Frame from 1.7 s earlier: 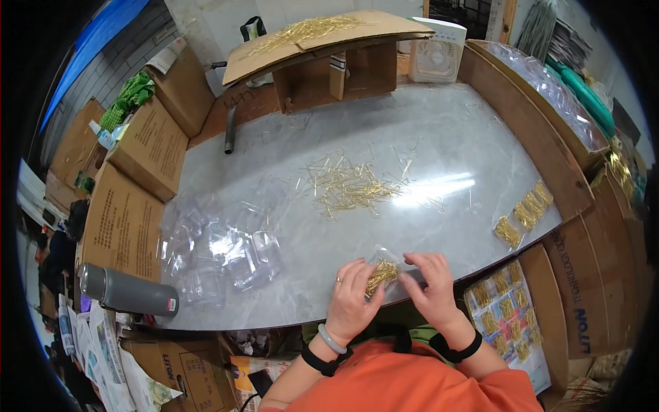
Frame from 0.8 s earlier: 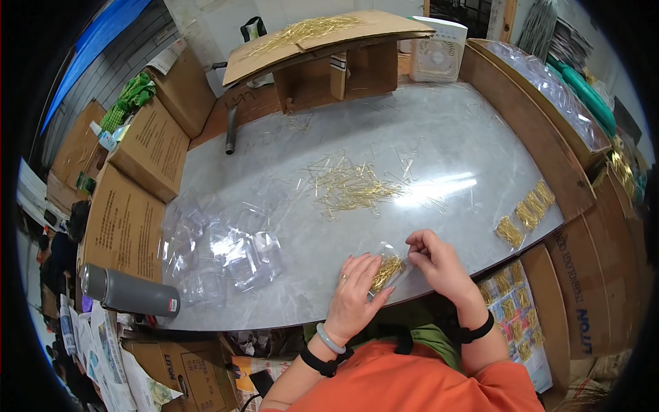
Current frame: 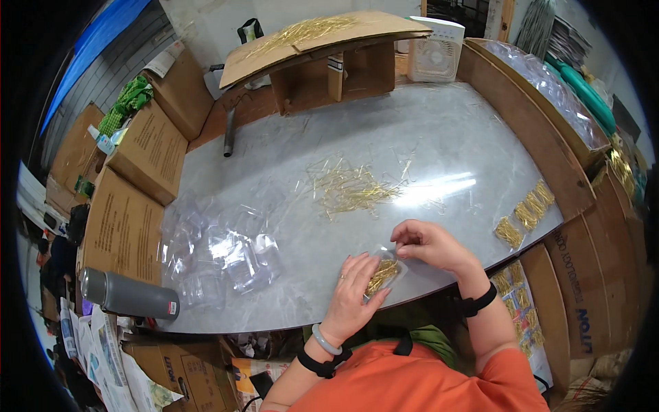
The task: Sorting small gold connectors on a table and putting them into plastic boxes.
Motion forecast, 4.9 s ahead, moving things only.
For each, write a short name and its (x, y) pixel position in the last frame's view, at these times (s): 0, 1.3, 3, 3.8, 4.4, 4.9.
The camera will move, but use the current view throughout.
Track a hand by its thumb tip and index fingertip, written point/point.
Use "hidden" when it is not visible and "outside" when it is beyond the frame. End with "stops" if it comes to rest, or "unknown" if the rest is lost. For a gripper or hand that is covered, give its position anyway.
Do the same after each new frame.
right hand: (399, 251)/(394, 241) (384, 279)/(384, 251) (398, 290)/(399, 238) (402, 270)/(402, 262) (389, 273)/(391, 261) (389, 278)/(384, 263)

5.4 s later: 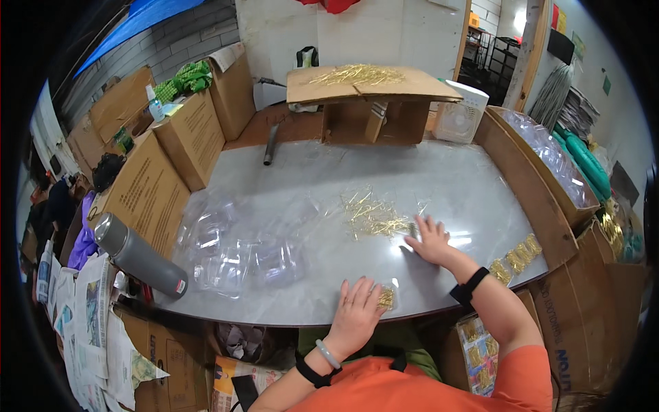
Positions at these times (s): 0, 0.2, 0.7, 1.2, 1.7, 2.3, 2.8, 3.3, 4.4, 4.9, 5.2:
clear plastic box of gold connectors: (382, 297) (381, 297) (354, 287) (349, 285) (361, 295) (369, 292) (365, 293) (352, 295) (363, 294) (361, 302) (354, 302)
bunch of gold connectors: (387, 222) (387, 225) (393, 263) (401, 257) stops
left hand: (381, 309)/(378, 290) (384, 310)/(380, 289) (358, 298)/(347, 272) (352, 305)/(344, 279) (358, 316)/(338, 273) (363, 324)/(346, 294) (374, 318)/(353, 287) (358, 319)/(339, 289) (364, 309)/(358, 286) (367, 318)/(351, 284) (363, 319)/(339, 283)
right hand: (404, 240)/(417, 216) (375, 251)/(380, 224) (391, 302)/(395, 268) (393, 283)/(401, 256) (363, 307)/(367, 281) (361, 308)/(366, 281) (363, 304)/(368, 277) (351, 309)/(360, 279) (373, 291)/(378, 285) (375, 298)/(373, 287) (370, 304)/(365, 290)

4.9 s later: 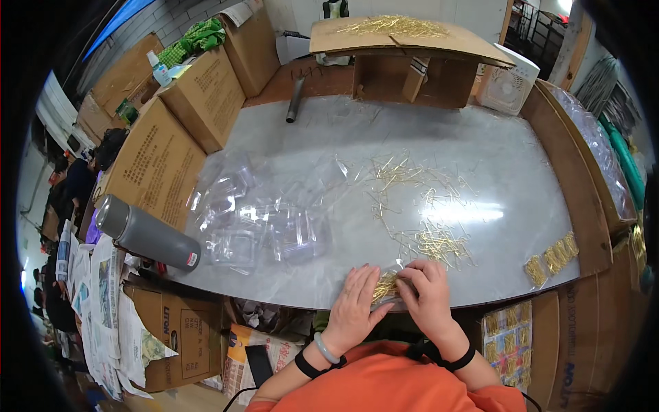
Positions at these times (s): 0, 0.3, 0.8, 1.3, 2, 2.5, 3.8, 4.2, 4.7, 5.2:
clear plastic box of gold connectors: (385, 287) (378, 286) (368, 273) (367, 274) (368, 284) (370, 285) (347, 259) stops
bunch of gold connectors: (440, 244) (440, 244) (453, 242) (443, 252) (443, 252) (443, 252) (434, 259) (439, 258) (419, 262) (436, 258)
left hand: (390, 305)/(376, 268) (386, 306)/(364, 265) (359, 295)/(363, 266) (364, 300)/(362, 268) (371, 307)/(357, 269) (373, 308)/(364, 274) (402, 290)/(401, 271) (408, 296)/(412, 279) (418, 293)/(406, 257) (412, 298)/(411, 274)
right hand: (401, 284)/(400, 273) (395, 291)/(392, 276) (430, 272)/(433, 256) (373, 296)/(375, 282) (379, 289)/(378, 275) (381, 291)/(382, 272) (436, 287)/(440, 272) (442, 281)/(449, 264) (436, 282)/(435, 268) (441, 276)/(443, 263)

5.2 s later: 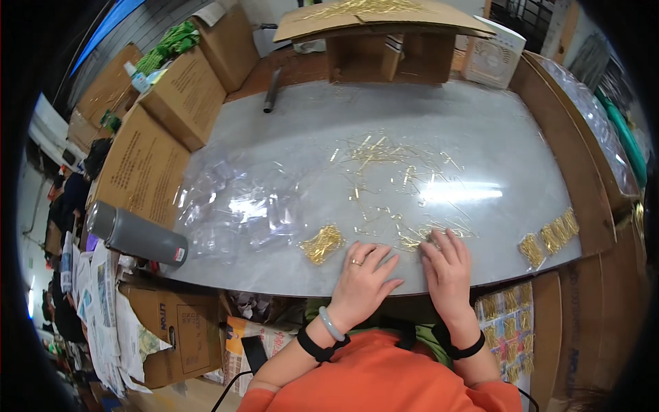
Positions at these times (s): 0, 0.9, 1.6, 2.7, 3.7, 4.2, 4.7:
bunch of gold connectors: (420, 239) (426, 227) (414, 255) (404, 261) (395, 266) (396, 271) (401, 275)
left hand: (397, 283)/(395, 257) (389, 281)/(375, 249) (413, 277)/(405, 242) (397, 278)/(396, 245) (386, 275)/(382, 243) (388, 286)/(392, 251) (390, 289)/(394, 255)
right hand: (428, 259)/(428, 244) (443, 266)/(450, 248) (434, 263)/(430, 249) (413, 281)/(419, 246) (408, 283)/(406, 257) (400, 277)/(405, 252) (412, 286)/(415, 260)

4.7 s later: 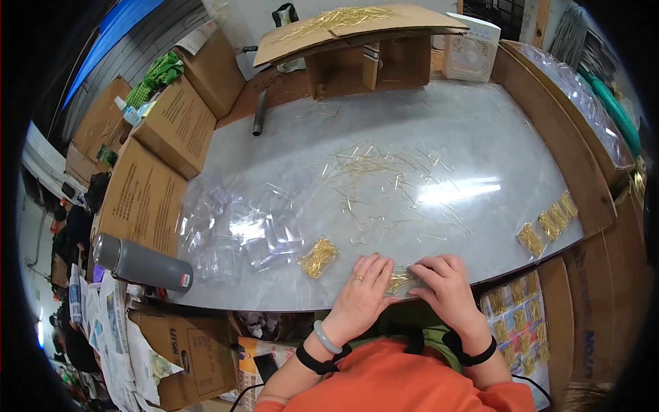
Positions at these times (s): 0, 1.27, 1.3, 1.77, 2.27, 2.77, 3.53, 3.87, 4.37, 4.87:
bunch of gold connectors: (401, 280) (385, 273) (385, 273) (395, 272) (392, 279) (390, 280) (389, 294) (392, 301) (387, 268) (389, 273)
left hand: (391, 296)/(392, 261) (376, 293)/(371, 261) (377, 292)/(371, 259) (385, 288)/(380, 253) (383, 290)/(388, 259) (380, 289)/(387, 257) (378, 299)/(385, 277) (380, 302)/(389, 284) (374, 277)/(381, 263) (384, 273)/(389, 271)
right hand: (413, 290)/(413, 265) (391, 291)/(388, 262) (392, 289)/(390, 261) (410, 283)/(413, 256) (401, 288)/(396, 264) (402, 288)/(393, 268) (398, 302)/(391, 283) (397, 304)/(393, 291) (388, 274)/(387, 260) (388, 274)/(389, 261)

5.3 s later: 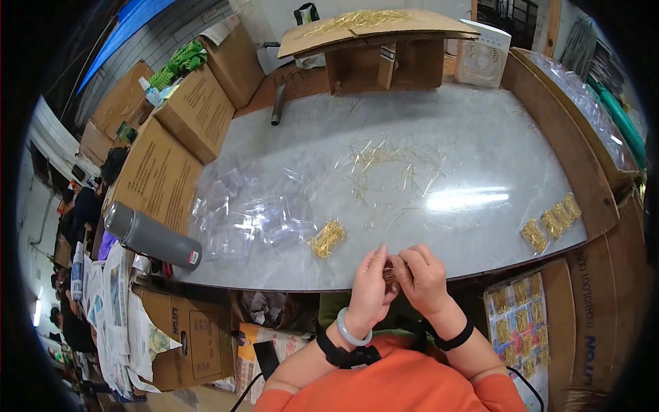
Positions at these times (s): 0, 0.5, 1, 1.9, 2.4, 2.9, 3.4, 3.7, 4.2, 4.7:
clear plastic box of gold connectors: (327, 238) (327, 238) (327, 238) (383, 259) (392, 258) (394, 262) (398, 277) (402, 272) (403, 280) (406, 275)
bunch of gold connectors: (389, 274) (392, 273) (388, 273) (437, 248) (436, 250) (433, 250) (432, 250) (432, 250) (434, 250) (437, 241)
left hand: (373, 246)/(392, 259) (376, 246)/(382, 261) (375, 253)/(382, 263) (360, 269)/(352, 245) (404, 274)/(391, 250) (405, 285)/(394, 250) (409, 294)/(401, 271) (410, 296)/(401, 260) (402, 301)/(402, 268) (417, 279)/(405, 263)
right hand: (394, 258)/(399, 256) (384, 273)/(392, 262) (387, 271)/(393, 270) (451, 239)/(450, 247) (448, 243)/(448, 248) (446, 243)/(447, 248) (445, 243)/(446, 247) (445, 243)/(446, 247) (448, 244)/(448, 248) (453, 235)/(449, 240)

